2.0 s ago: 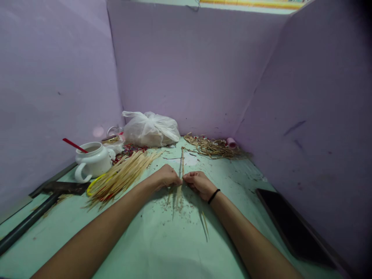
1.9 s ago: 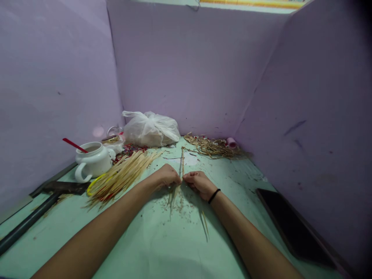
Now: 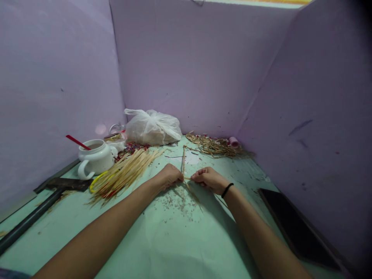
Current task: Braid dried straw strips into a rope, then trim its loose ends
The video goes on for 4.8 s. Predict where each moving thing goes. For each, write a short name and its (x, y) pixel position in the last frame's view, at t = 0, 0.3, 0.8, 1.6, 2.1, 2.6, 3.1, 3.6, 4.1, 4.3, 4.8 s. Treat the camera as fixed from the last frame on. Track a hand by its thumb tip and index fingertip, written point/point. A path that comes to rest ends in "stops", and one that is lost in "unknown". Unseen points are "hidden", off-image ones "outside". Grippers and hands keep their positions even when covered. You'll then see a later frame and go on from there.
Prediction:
right hand: (190, 179)/(193, 181) (189, 185)/(189, 184) (190, 174)/(190, 174) (186, 181)/(187, 181) (186, 178)/(188, 180) (185, 179)/(186, 178) (185, 179)/(188, 182) (186, 181)/(186, 180) stops

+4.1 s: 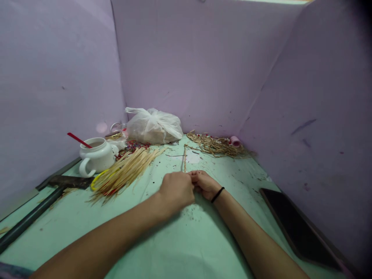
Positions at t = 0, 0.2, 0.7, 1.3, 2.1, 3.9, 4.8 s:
left hand: (191, 181)/(185, 184) (180, 164)/(177, 171) (184, 179)/(183, 181) (184, 180)/(182, 182) (182, 181)/(178, 178) (182, 181)/(181, 183) (184, 182)/(177, 182)
right hand: (185, 180)/(187, 181) (184, 178)/(186, 181) (184, 178)/(186, 179) (186, 182)/(185, 181) (182, 185)/(183, 188) (182, 181)/(184, 180) (181, 183)/(185, 188)

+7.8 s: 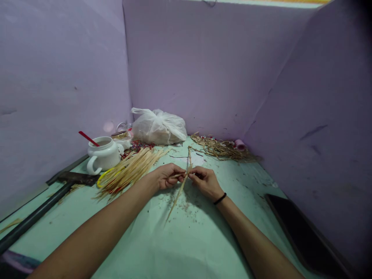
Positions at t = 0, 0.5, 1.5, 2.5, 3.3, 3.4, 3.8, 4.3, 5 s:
braided straw rope: (189, 167) (192, 164) (195, 163) (198, 157) (200, 160) (200, 160) (200, 162) (201, 161) (197, 166)
left hand: (186, 171)/(185, 177) (179, 152)/(186, 148) (190, 156)/(198, 144) (195, 174)/(198, 174) (205, 160)/(202, 163) (204, 161)/(202, 164) (202, 165)/(201, 168) (203, 169)/(212, 170) (199, 155)/(201, 157)
right hand: (189, 174)/(189, 175) (193, 168)/(194, 170) (198, 165)/(198, 168) (198, 171)/(199, 173) (202, 161)/(203, 163) (202, 160)/(204, 160) (203, 162)/(207, 164) (202, 164)/(205, 163) (200, 162)/(202, 164)

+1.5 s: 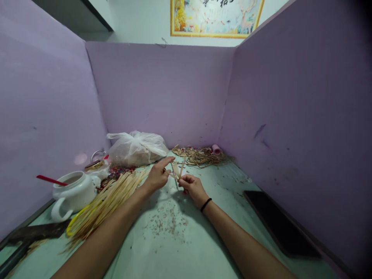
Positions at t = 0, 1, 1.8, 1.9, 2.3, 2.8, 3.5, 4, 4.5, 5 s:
left hand: (170, 173)/(176, 159) (176, 191)/(180, 190) (185, 174)/(183, 177) (185, 175)/(183, 178) (182, 180)/(183, 183) (181, 185)/(190, 184) (177, 171)/(179, 172) (172, 175)/(171, 182) (175, 166)/(176, 167) (180, 178)/(179, 182)
right hand: (178, 181)/(180, 183) (181, 186)/(182, 188) (181, 175)/(184, 178) (182, 175)/(184, 174) (183, 176)/(188, 177) (183, 178)/(185, 177) (181, 177)/(183, 178) (187, 172)/(189, 174) (183, 177)/(184, 178) (184, 179)/(185, 175)

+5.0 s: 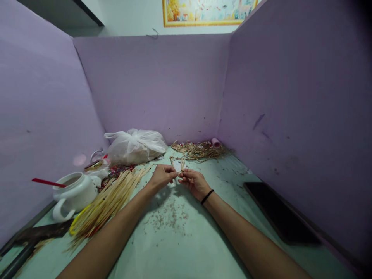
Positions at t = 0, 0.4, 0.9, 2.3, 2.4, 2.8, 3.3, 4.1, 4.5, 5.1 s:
left hand: (179, 173)/(178, 177) (179, 172)/(178, 177) (180, 173)/(180, 176) (181, 172)/(177, 172) (180, 171)/(175, 169) (178, 170)/(179, 169) (176, 165)/(176, 170) (172, 159)/(169, 163) (159, 156)/(156, 159) (179, 173)/(177, 182)
right hand: (183, 174)/(183, 170) (182, 173)/(186, 170) (182, 173)/(186, 170) (177, 175)/(179, 174) (178, 175)/(179, 175) (177, 176)/(179, 176) (178, 176)/(180, 175) (177, 173)/(180, 174) (177, 174)/(182, 178) (173, 180)/(175, 179)

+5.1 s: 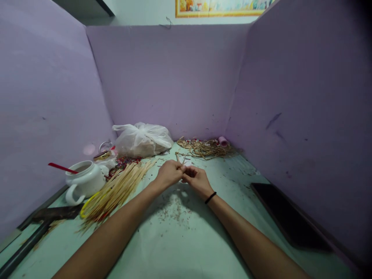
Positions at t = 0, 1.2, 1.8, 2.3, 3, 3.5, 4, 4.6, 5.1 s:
braided straw rope: (180, 165) (180, 166) (178, 172) (182, 180) (186, 178) (186, 174) (182, 175) (188, 196) (178, 214)
left hand: (186, 168)/(183, 177) (183, 172)/(177, 178) (172, 172)/(171, 177) (174, 175)/(175, 179) (174, 175)/(175, 179) (173, 169)/(174, 175) (172, 166)/(174, 169) (186, 174)/(185, 173) (192, 189)/(188, 189)
right hand: (180, 175)/(181, 174) (182, 174)/(181, 175) (191, 153)/(189, 155) (175, 151)/(178, 155) (177, 151)/(179, 156) (171, 152)/(172, 153) (176, 161)/(179, 159) (180, 165)/(185, 164) (192, 160)/(194, 160)

